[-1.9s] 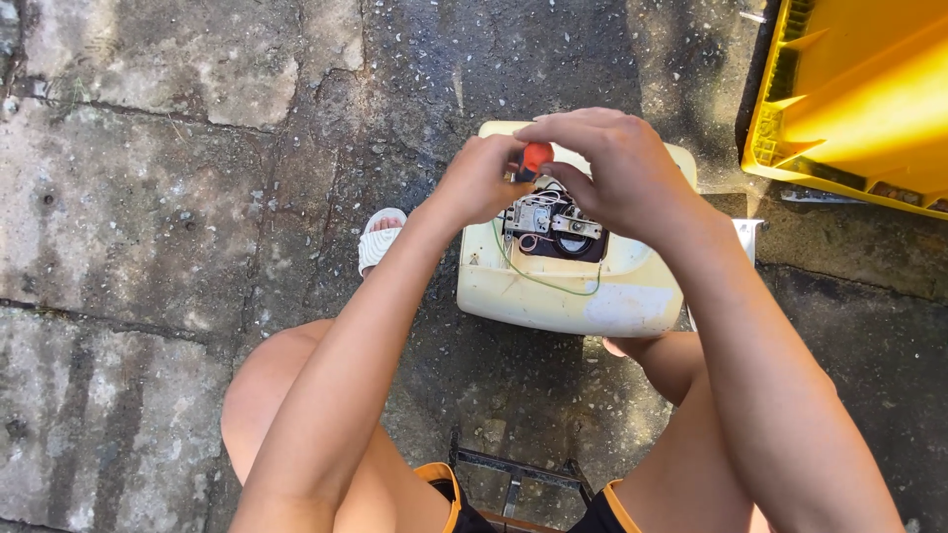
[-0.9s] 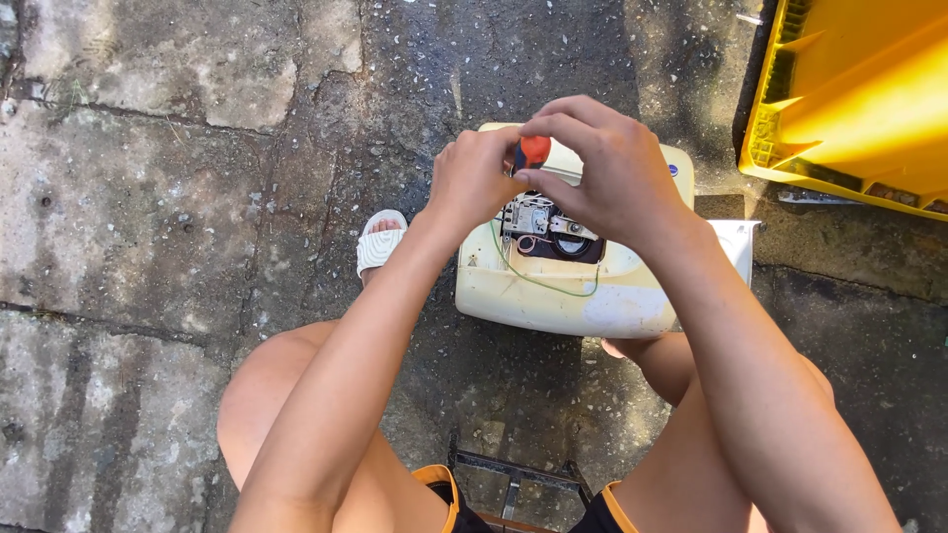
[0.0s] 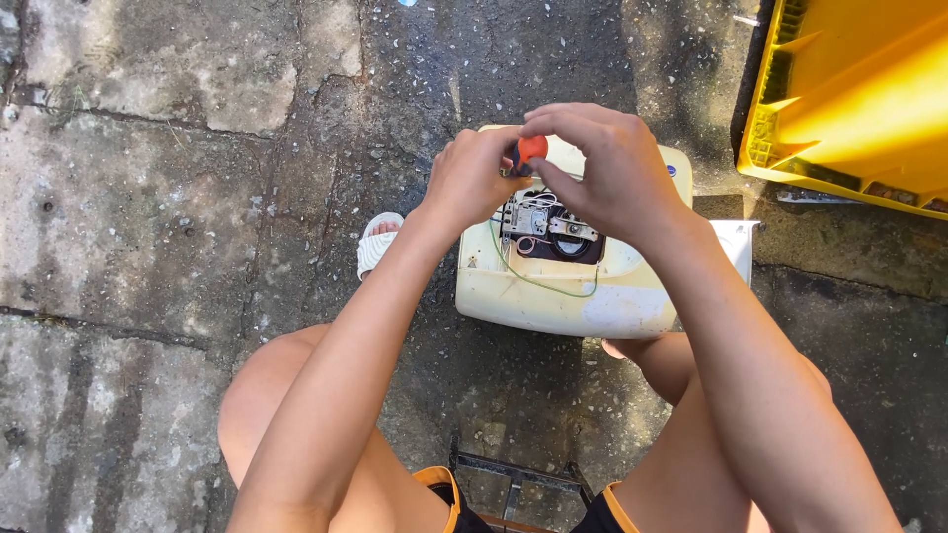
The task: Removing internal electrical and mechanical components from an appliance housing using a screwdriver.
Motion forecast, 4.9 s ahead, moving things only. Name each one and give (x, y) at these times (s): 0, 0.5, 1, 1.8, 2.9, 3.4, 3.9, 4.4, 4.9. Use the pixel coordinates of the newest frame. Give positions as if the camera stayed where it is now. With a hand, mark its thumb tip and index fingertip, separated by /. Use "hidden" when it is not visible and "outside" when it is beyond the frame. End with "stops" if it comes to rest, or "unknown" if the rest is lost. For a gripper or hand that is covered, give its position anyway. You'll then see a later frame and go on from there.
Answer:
orange and blue screwdriver: (527, 154) (527, 156) (528, 154) (526, 155) (520, 150) (519, 146) (467, 62) (456, 47) (497, 37)
small screw: hidden hidden hidden hidden hidden hidden (562, 159) (566, 134) hidden
left hand: (524, 176)/(531, 159) (522, 182)/(518, 165) (521, 182)/(519, 163) (529, 185)/(520, 160) (530, 178)/(511, 156) (530, 168)/(520, 144) (496, 71)/(477, 89) (471, 35)/(469, 52) (507, 20)/(500, 45)
right hand: (539, 161)/(522, 138) (537, 161)/(518, 136) (531, 168)/(518, 145) (537, 160)/(518, 144) (515, 163)/(520, 134) (550, 140)/(551, 103) (552, 177)/(557, 158) (568, 147)/(567, 156) (703, 146)/(698, 138)

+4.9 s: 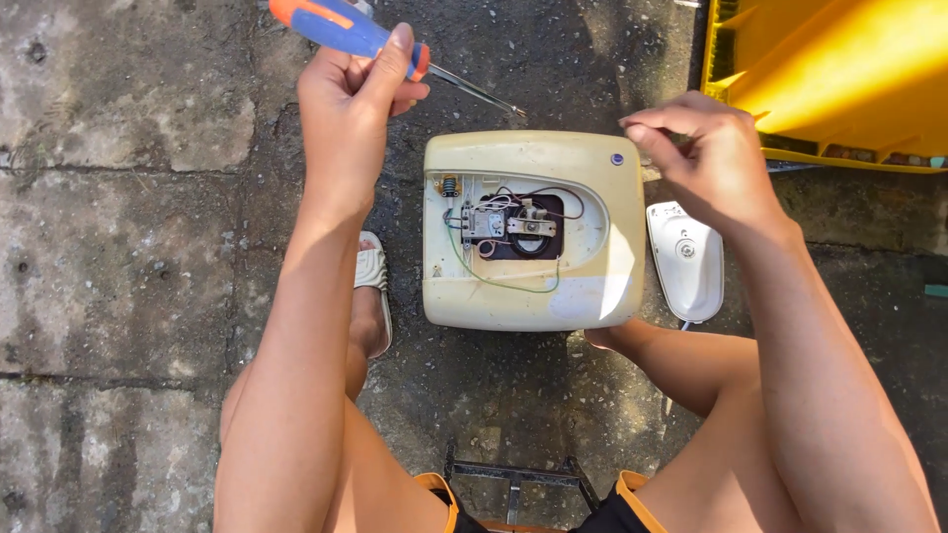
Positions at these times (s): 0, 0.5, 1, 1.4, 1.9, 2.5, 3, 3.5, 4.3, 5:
orange and blue screwdriver: (400, 55) (425, 54) (439, 79) (454, 100) (462, 172) (454, 203) (463, 209) (449, 220) (466, 211) (463, 219)
left hand: (404, 38)/(407, 62) (448, 44)/(445, 70) (435, 64)/(434, 70) (481, 104)/(468, 111) (475, 191)/(463, 174) (467, 217)/(456, 207) (470, 222)/(461, 211) (468, 233)/(444, 219) (479, 228)/(452, 205) (475, 234)/(459, 206)
right hand: (631, 133)/(626, 126) (703, 282)/(700, 286) (692, 250)/(685, 250) (704, 225)/(698, 222) (605, 229)/(589, 217) (565, 215)/(548, 208) (489, 234)/(482, 200) (439, 228)/(438, 214) (456, 236)/(456, 202) (456, 241)/(448, 208)

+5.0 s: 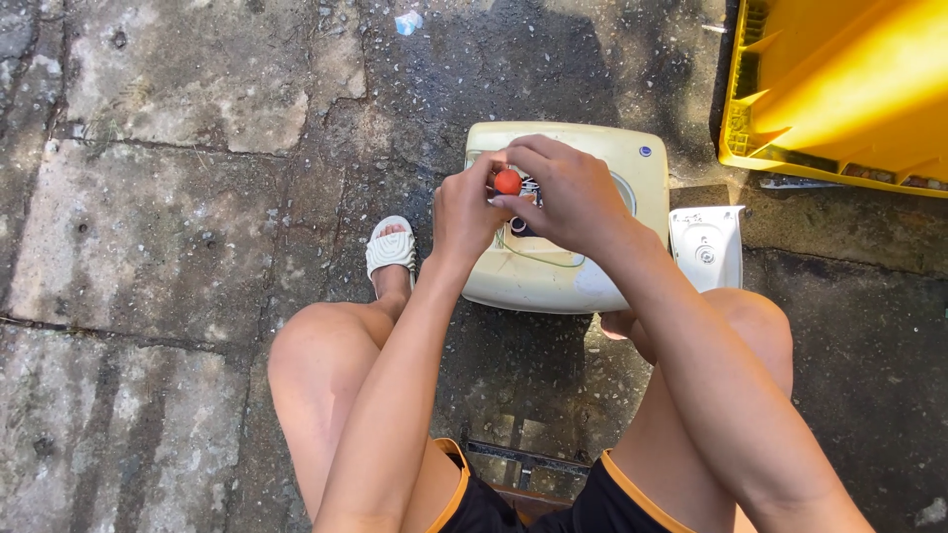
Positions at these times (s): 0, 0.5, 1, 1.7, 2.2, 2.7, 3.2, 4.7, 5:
left hand: (514, 204)/(502, 177) (514, 207)/(510, 179) (510, 196)/(490, 188) (508, 200)/(491, 192) (508, 210)/(499, 197) (511, 216)/(505, 196) (509, 203)/(494, 191) (507, 208)/(501, 188) (514, 209)/(507, 183)
right hand: (501, 200)/(497, 169) (513, 193)/(500, 176) (499, 186)/(505, 170) (499, 189)/(506, 164) (520, 198)/(503, 169) (511, 202)/(504, 179) (503, 189)/(503, 169) stops

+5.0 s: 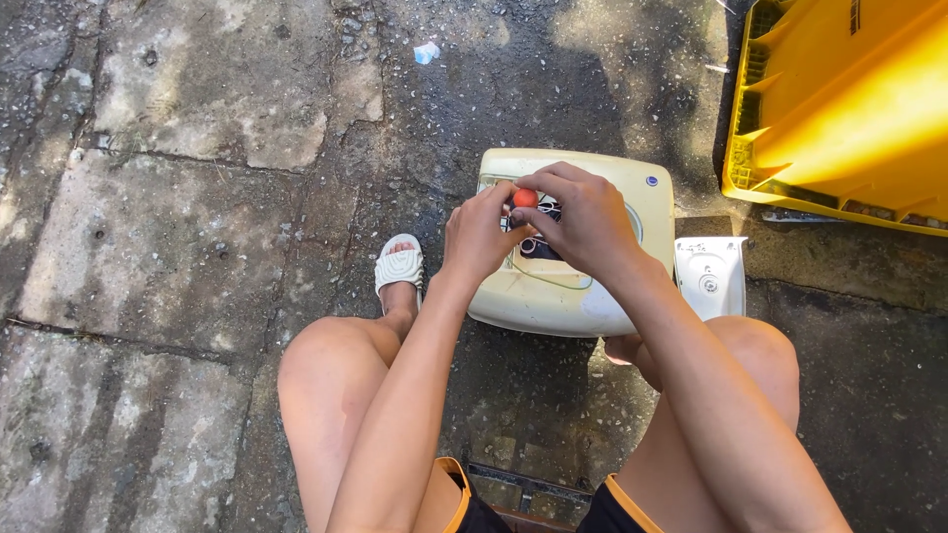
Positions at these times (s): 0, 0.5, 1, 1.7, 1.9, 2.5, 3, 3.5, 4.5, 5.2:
orange and blue screwdriver: (523, 201) (521, 200) (525, 207) (522, 204) (525, 205) (519, 209) (524, 207) (518, 205) (508, 199) (470, 158)
left hand: (525, 232)/(519, 207) (524, 228)/(515, 205) (527, 230)/(514, 211) (525, 234)/(522, 202) (520, 229)/(518, 211) (519, 228)/(513, 217) (520, 227)/(506, 219) (520, 230)/(508, 215) (516, 221)/(507, 211) (484, 172)/(469, 167)
right hand: (523, 212)/(518, 187) (521, 207)/(516, 185) (521, 213)/(516, 195) (526, 211)/(514, 190) (518, 222)/(520, 186) (512, 224)/(519, 187) (513, 218)/(518, 185) (523, 217)/(520, 181) (543, 199)/(532, 167) (520, 243)/(509, 237)

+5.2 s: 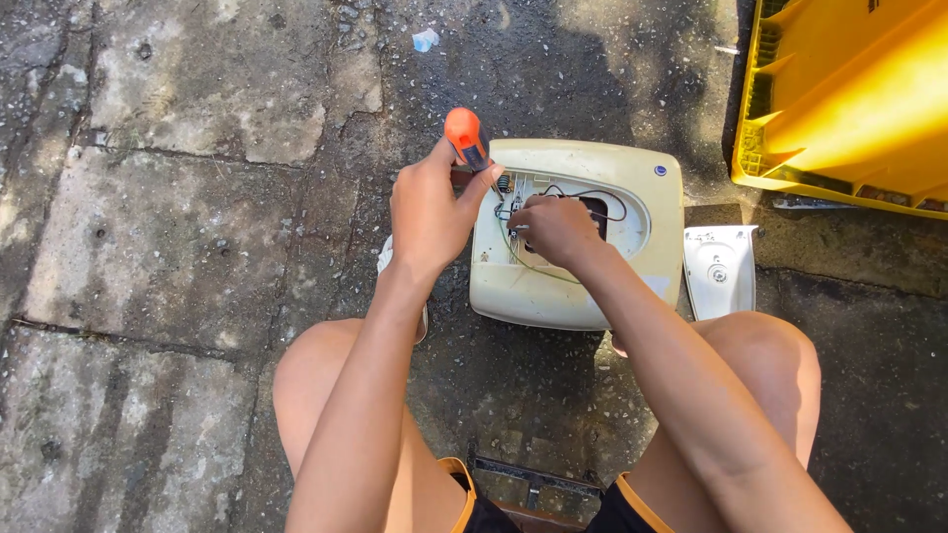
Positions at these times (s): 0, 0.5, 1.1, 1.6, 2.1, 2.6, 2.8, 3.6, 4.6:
orange and blue screwdriver: (474, 152) (473, 111) (495, 109) (507, 119) (502, 123) (493, 146) (483, 161) (448, 126) (465, 123)
grey thermostat assembly with metal bracket: (558, 221) (558, 221) (558, 221) (558, 221) (558, 221) (558, 221) (558, 221) (538, 226) (536, 227)
left hand: (489, 167)/(473, 161) (496, 123)/(477, 123) (520, 124)/(502, 121) (527, 130)/(515, 128) (521, 134)/(509, 130) (512, 163)/(495, 163) (500, 176)/(483, 180) (464, 139)/(449, 131) (482, 135)/(466, 121)
right hand: (525, 237)/(514, 231) (520, 235)/(521, 233) (752, 204)/(751, 200) (714, 312)/(716, 314) (732, 284)/(731, 286) (754, 185)/(746, 177) (710, 171)/(709, 154) (534, 256)/(538, 213) (556, 247)/(547, 218)

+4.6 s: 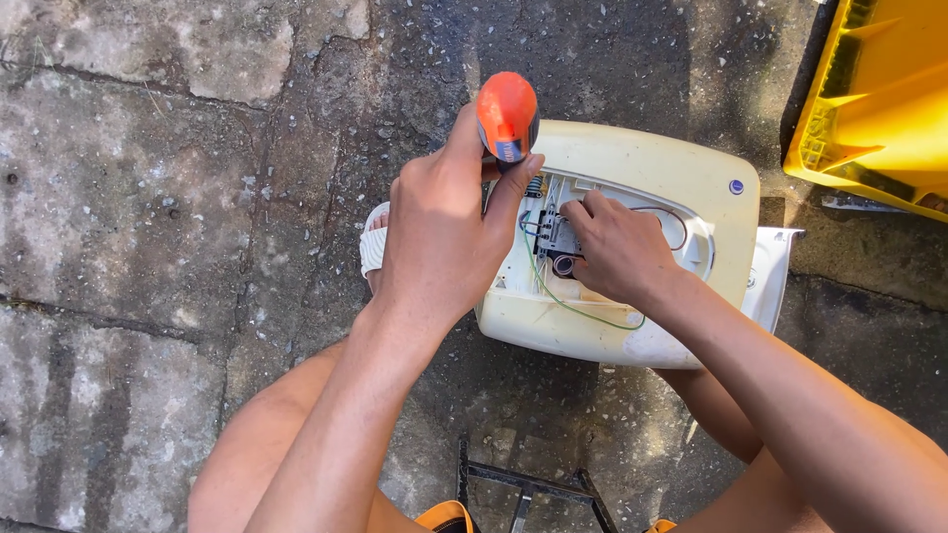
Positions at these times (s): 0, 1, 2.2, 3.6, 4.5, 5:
orange and blue screwdriver: (508, 139) (521, 142) (518, 140) (510, 134) (463, 90) (448, 92)
grey thermostat assembly with metal bracket: (563, 231) (562, 231) (552, 230) (578, 227) (610, 227) (611, 226)
left hand: (534, 162)/(510, 134) (541, 163)/(513, 149) (537, 160)/(504, 151) (531, 155)/(501, 149) (501, 111)/(468, 105) (485, 111)/(453, 101)
right hand: (584, 258)/(578, 221) (583, 247)/(578, 219) (566, 242)/(578, 222) (576, 244)/(607, 217) (600, 245)/(638, 215) (604, 244)/(643, 215)

